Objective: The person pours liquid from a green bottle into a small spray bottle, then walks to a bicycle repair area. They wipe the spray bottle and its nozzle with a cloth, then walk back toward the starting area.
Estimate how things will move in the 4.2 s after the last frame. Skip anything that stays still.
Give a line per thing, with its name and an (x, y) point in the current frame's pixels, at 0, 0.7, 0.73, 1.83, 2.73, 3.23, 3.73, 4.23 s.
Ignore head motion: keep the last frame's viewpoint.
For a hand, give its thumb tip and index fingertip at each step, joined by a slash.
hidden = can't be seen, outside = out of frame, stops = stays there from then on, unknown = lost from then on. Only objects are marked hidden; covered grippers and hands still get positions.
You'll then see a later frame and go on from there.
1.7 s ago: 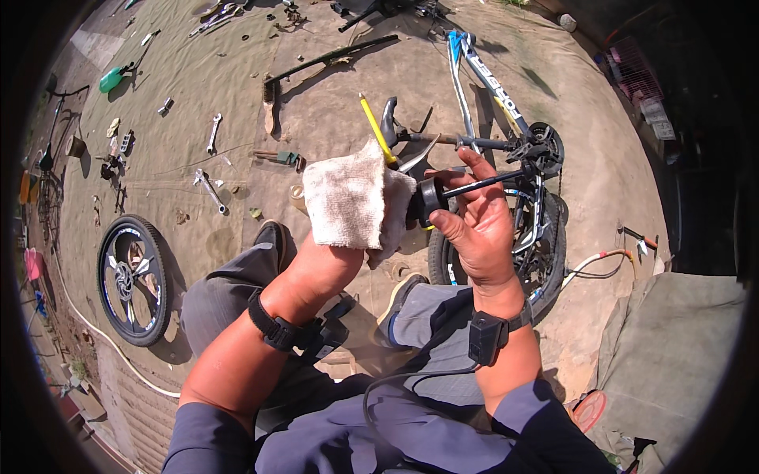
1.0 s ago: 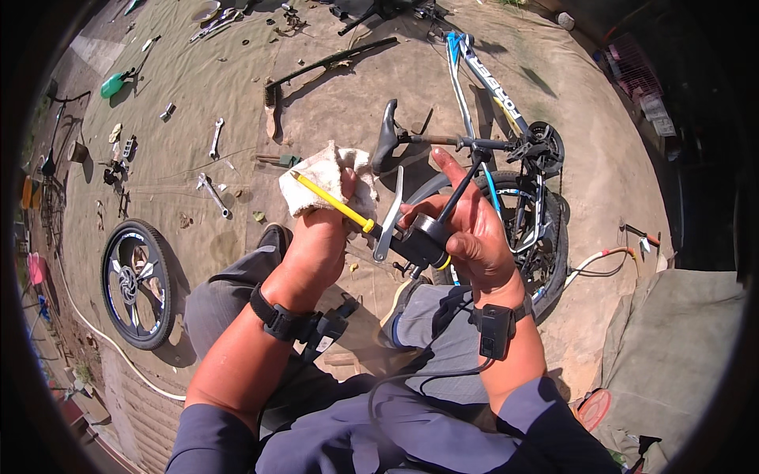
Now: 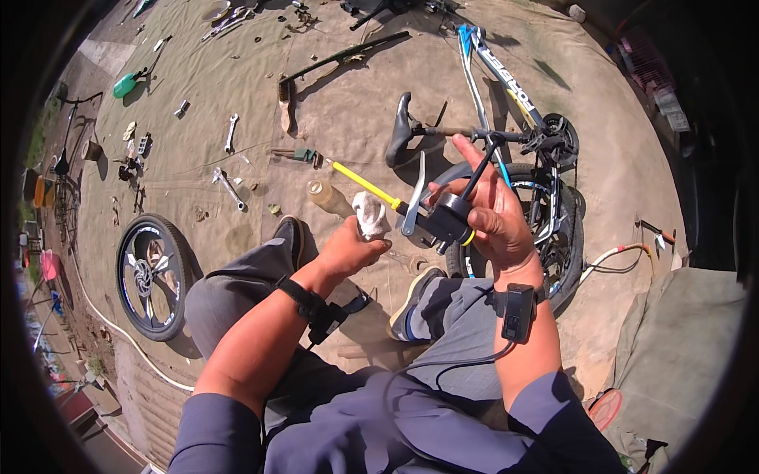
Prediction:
white cloth: (370, 214) (378, 233) (378, 233) hidden hidden hidden hidden hidden
black sprayer pump head with yellow nozzle: (444, 220) (295, 162) (288, 158) (165, 222) (51, 204) (48, 119) (62, 73) hidden
small clear plastic bottle: (327, 198) hidden hidden (312, 185) outside outside hidden hidden
left hand: (383, 239)/(365, 219) (292, 156)/(301, 140) (280, 149)/(290, 134) (170, 212)/(167, 215) (56, 188)/(56, 203) (55, 105)/(48, 124) (67, 65)/(59, 80) unknown
right hand: (473, 220)/(455, 146) (309, 169)/(334, 106) (296, 164)/(322, 102) (324, 198)/(312, 179) outside outside outside outside

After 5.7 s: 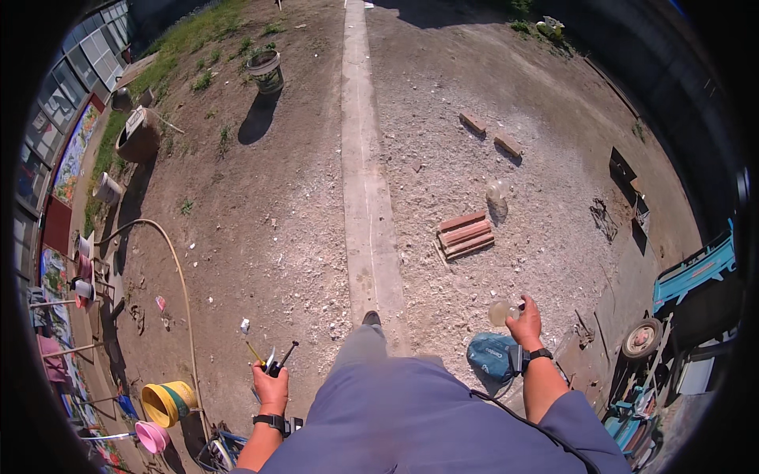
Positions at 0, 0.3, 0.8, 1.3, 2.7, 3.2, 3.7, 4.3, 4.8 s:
black sprayer pump head with yellow nozzle: (272, 369) (272, 209) (273, 145) (300, 38) outside outside outside outside outside
small clear plastic bottle: (503, 313) (499, 254) (431, 90) (426, 63) outside outside outside outside outside
left hand: (284, 370)/(262, 362) (282, 212)/(264, 202) (282, 145)/(266, 143) (305, 39)/(296, 36) outside outside outside outside outside
right hand: (509, 317)/(523, 296) (505, 254)/(517, 238) (437, 92)/(443, 82) (428, 61)/(439, 58) outside outside outside outside outside

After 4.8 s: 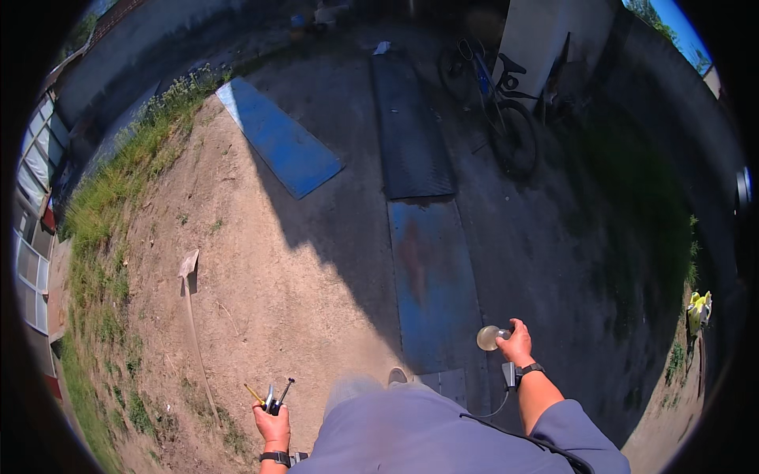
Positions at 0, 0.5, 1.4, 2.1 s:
black sprayer pump head with yellow nozzle: (272, 406) (264, 209) (306, 85) (337, 44)
small clear plastic bottle: (491, 338) (453, 209) (405, 64) (410, 35)
left hand: (282, 406)/(262, 401) (273, 210)/(260, 205) (312, 87)/(305, 84) (341, 45)/(335, 43)
right hand: (498, 339)/(512, 320) (458, 209)/(471, 198) (409, 65)/(416, 61) (413, 36)/(418, 33)

